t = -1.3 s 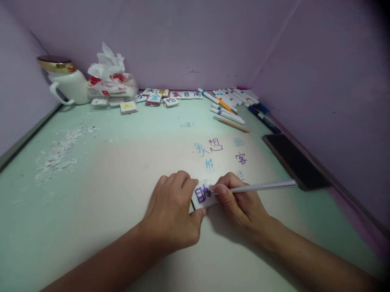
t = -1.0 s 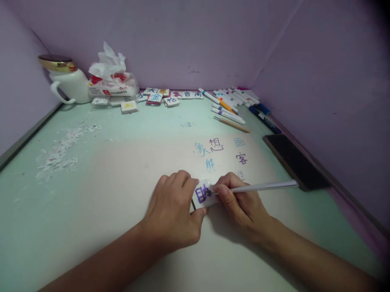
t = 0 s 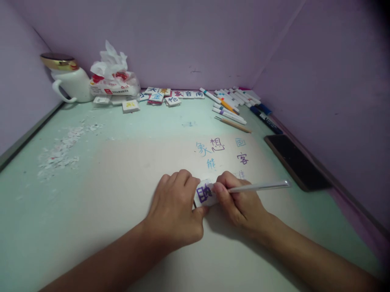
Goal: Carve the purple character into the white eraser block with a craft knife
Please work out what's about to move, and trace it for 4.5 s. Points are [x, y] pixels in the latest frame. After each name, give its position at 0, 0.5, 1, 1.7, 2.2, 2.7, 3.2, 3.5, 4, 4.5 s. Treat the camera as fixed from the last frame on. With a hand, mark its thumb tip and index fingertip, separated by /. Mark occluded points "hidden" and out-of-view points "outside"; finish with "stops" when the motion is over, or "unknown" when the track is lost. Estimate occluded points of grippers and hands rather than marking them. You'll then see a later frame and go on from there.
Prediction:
silver craft knife: [250, 187] [250, 189] [251, 192] [252, 193] [254, 196] [259, 179] [253, 182] [252, 183] [251, 187] [250, 188]
right hand: [216, 185]/[221, 198] [217, 187]/[222, 199] [217, 188]/[223, 201] [217, 189]/[223, 203] [219, 191]/[225, 205] [225, 179]/[222, 190] [217, 182]/[218, 193] [217, 182]/[218, 193] stops

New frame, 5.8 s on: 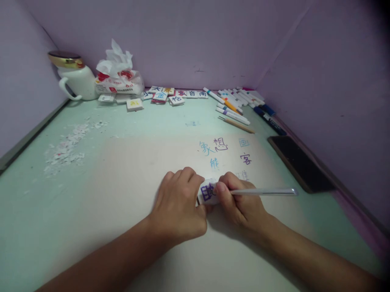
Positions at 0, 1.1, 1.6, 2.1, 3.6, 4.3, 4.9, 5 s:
silver craft knife: [255, 191] hidden hidden hidden [223, 175] stops
white marker with purple band: [233, 115] [233, 115] [233, 115] [233, 115] [233, 115] [229, 112] outside outside

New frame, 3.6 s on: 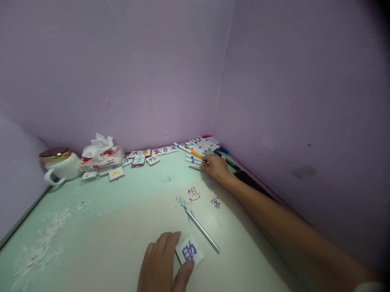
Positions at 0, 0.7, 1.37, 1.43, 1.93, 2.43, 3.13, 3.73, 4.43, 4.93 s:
white marker with purple band: [196, 165] [196, 164] outside outside outside [240, 266] [222, 262] [217, 255] stops
left hand: [185, 257]/[180, 237] [173, 247]/[174, 228] outside unknown
right hand: [202, 165]/[203, 161] [199, 164]/[201, 161] outside unknown

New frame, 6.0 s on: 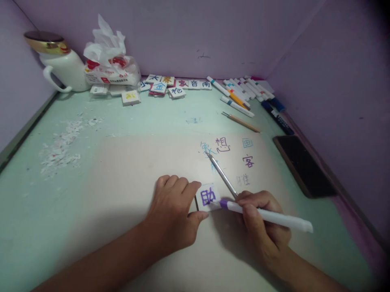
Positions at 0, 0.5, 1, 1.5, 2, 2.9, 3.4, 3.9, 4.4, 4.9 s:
white marker with purple band: [264, 215] [254, 213] [253, 211] [282, 220] [285, 213] [302, 210] [249, 196] [246, 197] [247, 199] [242, 198]
small white marker cap: hidden hidden hidden hidden [190, 196] [181, 192] hidden hidden hidden hidden
left hand: [202, 209]/[200, 191] [202, 209]/[200, 192] [203, 209]/[200, 191] [202, 208]/[200, 191] [187, 210]/[202, 188] [178, 209]/[191, 186] [201, 208]/[199, 188] stops
right hand: [247, 205]/[239, 210] [235, 204]/[232, 209] [233, 203]/[232, 210] [264, 211]/[258, 212] [279, 202]/[269, 213] [294, 196]/[280, 205] [237, 190]/[235, 198] [230, 192]/[230, 198] [230, 192]/[230, 199] [226, 192]/[227, 199]

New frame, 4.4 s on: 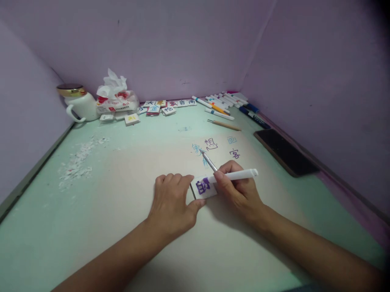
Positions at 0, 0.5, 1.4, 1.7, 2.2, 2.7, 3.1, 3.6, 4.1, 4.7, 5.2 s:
white marker with purple band: [230, 177] [227, 178] [230, 178] [245, 171] [228, 180] [228, 180] [242, 170] [235, 172] [233, 175] [250, 166] [257, 159]
right hand: [215, 173]/[218, 181] [213, 174]/[216, 182] [217, 173]/[219, 181] [234, 163]/[232, 173] [214, 177]/[217, 183] [213, 177]/[216, 182] [231, 164]/[231, 173] [222, 168]/[225, 177] [219, 170]/[222, 179] [241, 157]/[238, 168] [251, 148]/[248, 161]

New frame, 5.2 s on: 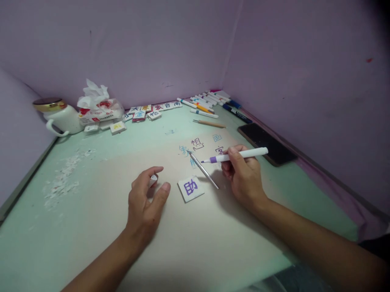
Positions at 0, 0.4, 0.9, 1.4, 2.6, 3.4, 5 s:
white marker with purple band: [235, 156] [220, 169] [217, 172] [216, 173] [225, 166] [269, 256] outside
right hand: [229, 146]/[228, 158] [209, 164]/[212, 172] [204, 169]/[208, 176] [204, 170]/[208, 176] [214, 161]/[216, 169] [266, 246]/[258, 264] outside

